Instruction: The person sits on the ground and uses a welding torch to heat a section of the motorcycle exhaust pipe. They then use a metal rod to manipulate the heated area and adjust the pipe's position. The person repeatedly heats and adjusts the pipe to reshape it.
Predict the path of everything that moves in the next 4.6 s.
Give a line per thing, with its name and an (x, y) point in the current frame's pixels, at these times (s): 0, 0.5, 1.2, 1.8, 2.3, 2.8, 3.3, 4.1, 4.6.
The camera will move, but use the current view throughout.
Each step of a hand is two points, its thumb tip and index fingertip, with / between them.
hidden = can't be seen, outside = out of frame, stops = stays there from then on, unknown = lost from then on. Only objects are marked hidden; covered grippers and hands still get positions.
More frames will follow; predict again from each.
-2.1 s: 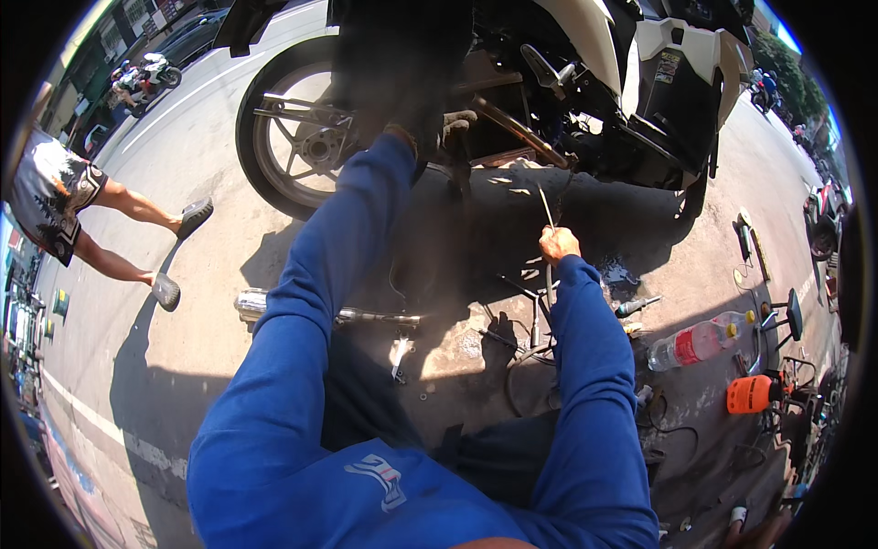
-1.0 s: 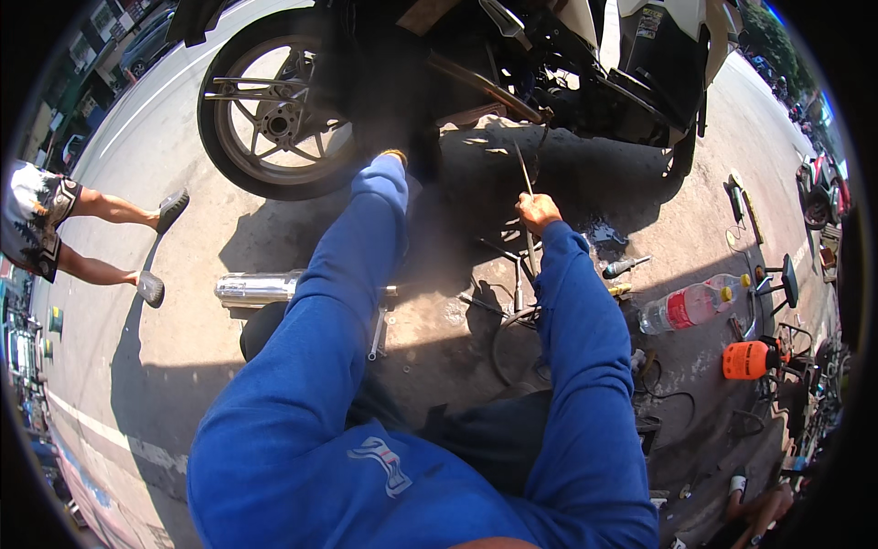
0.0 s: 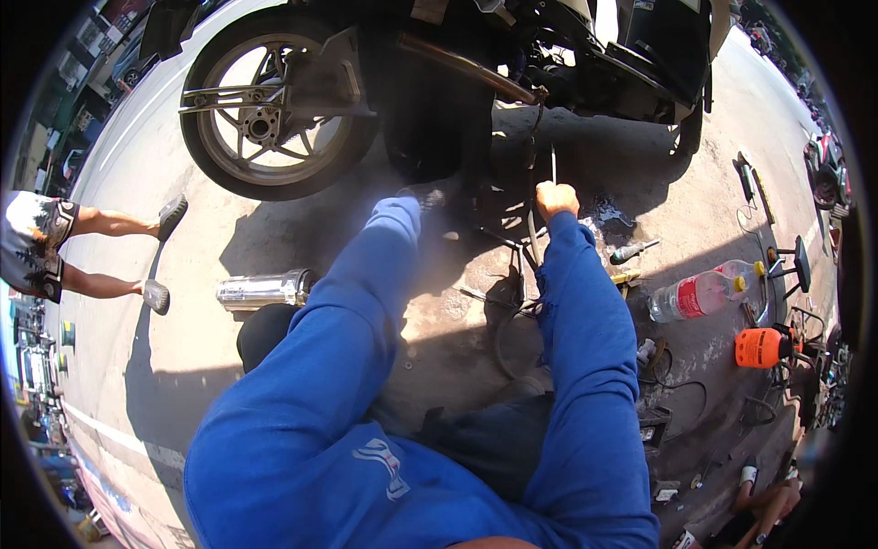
bunch of welding rods: (554, 165) (576, 143) (457, 303) (416, 261) (417, 248) (417, 245) (416, 245) (420, 244) (428, 244)
plastic bottle with red label and yellow cap: (693, 296) (693, 296) (693, 296) (701, 295) (679, 306) (665, 317) (667, 316) (687, 281) (690, 289)
left hand: (432, 213)/(430, 204) (443, 198)/(453, 149) (411, 288)/(418, 288) (374, 258)/(393, 256) (374, 250)/(393, 245) (373, 248)/(396, 243) (372, 248)/(395, 242) (377, 248)/(394, 244) (389, 248)/(398, 247)
right hand: (545, 183)/(549, 193) (583, 182)/(587, 183) (669, 303)/(702, 334) (670, 286)/(699, 308) (648, 296)/(683, 312) (640, 309)/(674, 319) (641, 304)/(678, 316) (666, 282)/(697, 284) (669, 291)/(698, 297)

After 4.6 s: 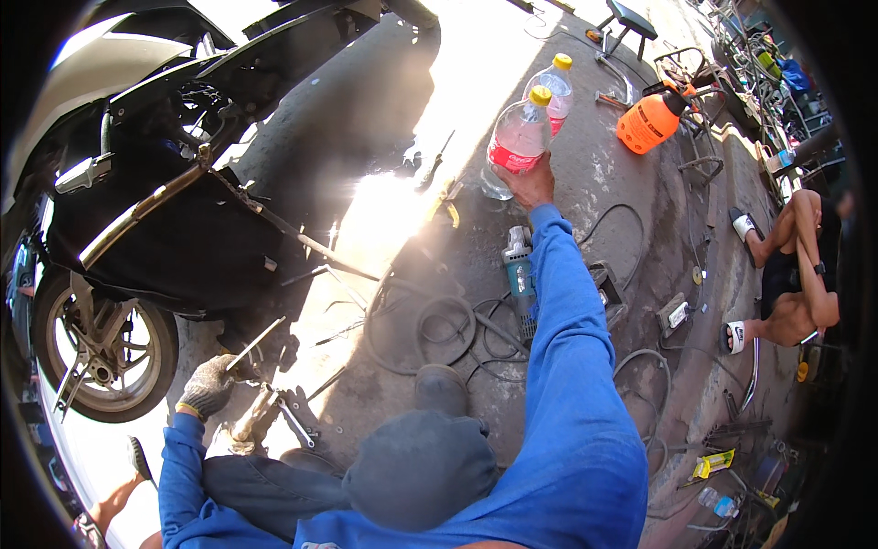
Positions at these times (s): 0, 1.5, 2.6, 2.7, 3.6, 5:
bunch of welding rods: (255, 342) (253, 323) (216, 501) (212, 537) (247, 499) (98, 419)
plastic bottle with red label and yellow cap: (517, 143) (495, 152) stops
plastic bottle with red label and yellow cap: (551, 93) (612, 139) (105, 357) (106, 360) (143, 419) (335, 140)
left hand: (232, 375)/(239, 365) (234, 371)/(237, 356) (237, 512)/(234, 486) (228, 528)/(220, 505) (254, 516)/(249, 488) (142, 401)/(137, 378)
right hand: (493, 167)/(533, 142) (614, 126)/(635, 113) (132, 208)/(173, 183) (141, 204)/(178, 181) (201, 257)/(220, 235) (395, 108)/(431, 77)

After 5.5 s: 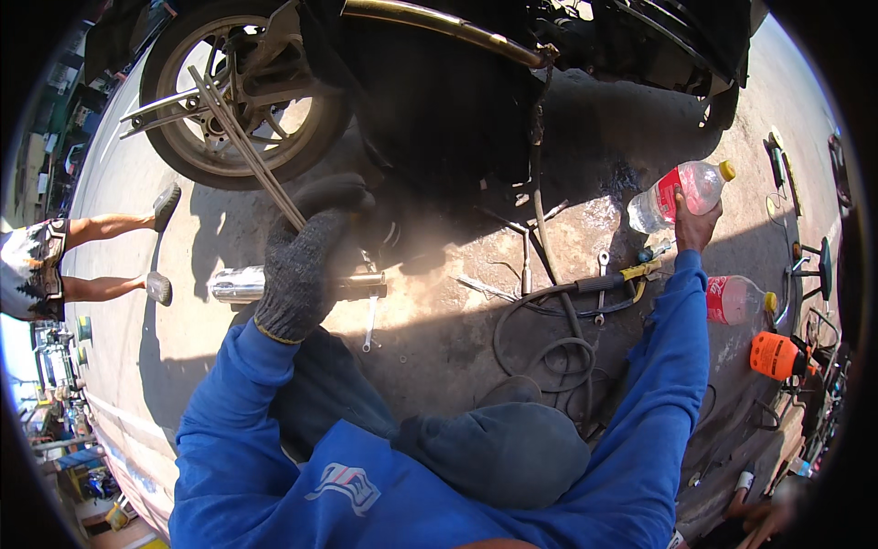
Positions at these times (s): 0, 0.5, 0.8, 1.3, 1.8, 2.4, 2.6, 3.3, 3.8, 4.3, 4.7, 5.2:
bunch of welding rods: (247, 148) (163, 197) (142, 215) (217, 50) outside outside outside outside outside (245, 61) (240, 84) (214, 33)
yellow and black electrode holder: (620, 279) (623, 276) (626, 275) (638, 278) (640, 327) (628, 284) (626, 276) (621, 241) (577, 248) (582, 255) (577, 252) (569, 256)
left hand: (337, 215)/(353, 197) (305, 245)/(309, 204) (230, 233)/(249, 183) (262, 67)/(266, 38) outside/(345, 2) outside outside outside (325, 31)/(287, 8) (239, 113)/(220, 74) (238, 143)/(223, 103) (207, 108)/(219, 84)
right hand: (675, 191)/(713, 192) (583, 288)/(602, 301) (576, 276)/(606, 276) (623, 283)/(626, 279) (581, 367)/(593, 343) (566, 330)/(568, 325) (565, 324)/(566, 320) (562, 302)/(581, 278) (535, 316)/(540, 297) (537, 315)/(547, 294) (534, 315)/(542, 293) (528, 322)/(537, 299)

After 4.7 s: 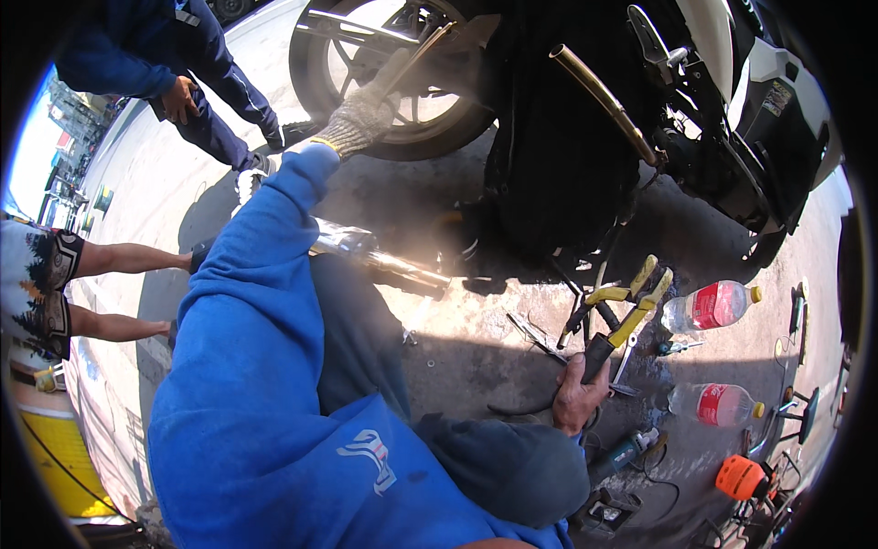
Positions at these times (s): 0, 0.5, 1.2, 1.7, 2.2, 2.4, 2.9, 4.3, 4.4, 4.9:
bunch of welding rods: (420, 55) outside (531, 11) (530, 15) (526, 18) (521, 13) (513, 14) (514, 18) (514, 18) (508, 14)
yellow and black electrode holder: (626, 320) (618, 322) (632, 296) (655, 192) (635, 177) (632, 174) (634, 170) (633, 172) (634, 170) (641, 184)
left hand: (391, 101)/(396, 61) (398, 55)/(411, 43) (534, 46)/(519, 39) (563, 48)/(541, 44) (556, 46)/(530, 44) (549, 51)/(534, 47) (552, 54)/(523, 48) (551, 53)/(527, 54) (551, 53)/(526, 54) (543, 51)/(516, 48)
right hand: (578, 358)/(587, 344) (570, 363)/(581, 348) (599, 339)/(621, 325) (624, 235)/(646, 208) (607, 226)/(629, 196) (605, 226)/(627, 193) (607, 221)/(640, 189) (611, 226)/(640, 194) (611, 226)/(638, 193) (611, 238)/(637, 207)

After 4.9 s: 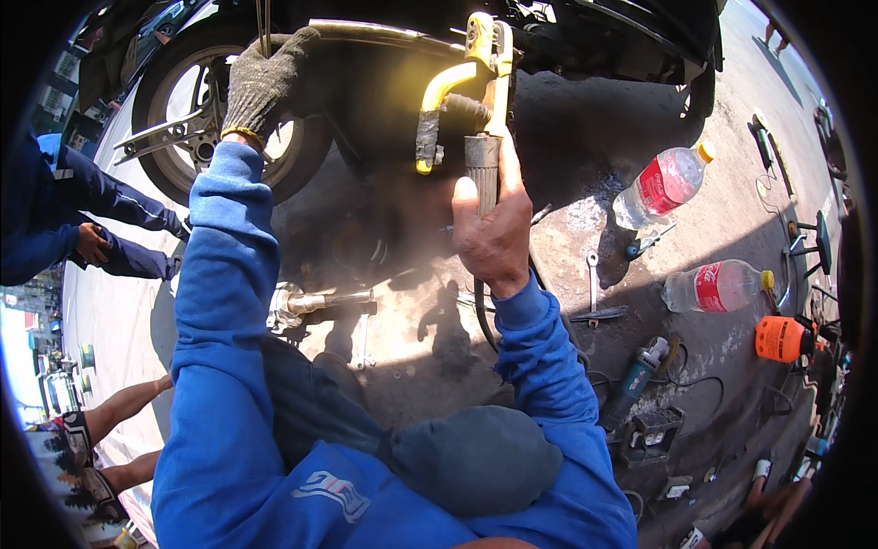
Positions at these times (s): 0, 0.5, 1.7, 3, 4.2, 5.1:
yellow and black electrode holder: (481, 103) (528, 116) (535, 111) (548, 131) (528, 110) (532, 121)
right hand: (474, 184)/(494, 130) (512, 177)/(539, 139) (518, 171)/(545, 136) (542, 162)/(532, 153) (512, 173)/(542, 134) (513, 170)/(540, 132)

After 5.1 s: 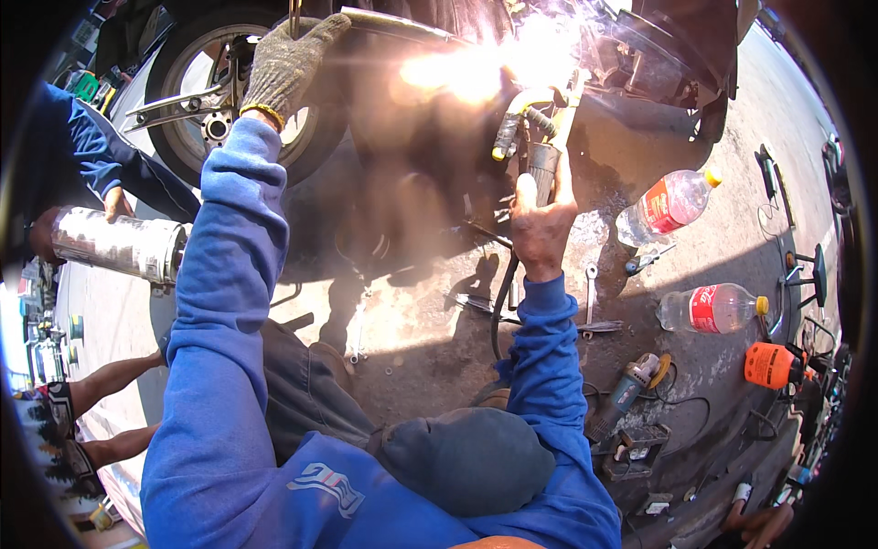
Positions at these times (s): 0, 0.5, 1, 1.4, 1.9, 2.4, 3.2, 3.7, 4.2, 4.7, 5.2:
yellow and black electrode holder: (549, 130) (504, 98) (484, 93) (481, 94) (484, 99) (478, 98) (482, 102) (472, 108) (468, 108) stops
left hand: (348, 23)/(326, 35) (337, 24)/(312, 44) stops
right hand: (526, 176)/(555, 142) (492, 171)/(505, 124) (479, 165)/(502, 116) (478, 162)/(503, 113) (471, 170)/(500, 118) (467, 171)/(496, 120) (463, 175)/(498, 124) (455, 183)/(487, 132) (452, 180)/(485, 131) (449, 188)/(479, 139) (453, 186)/(475, 139)

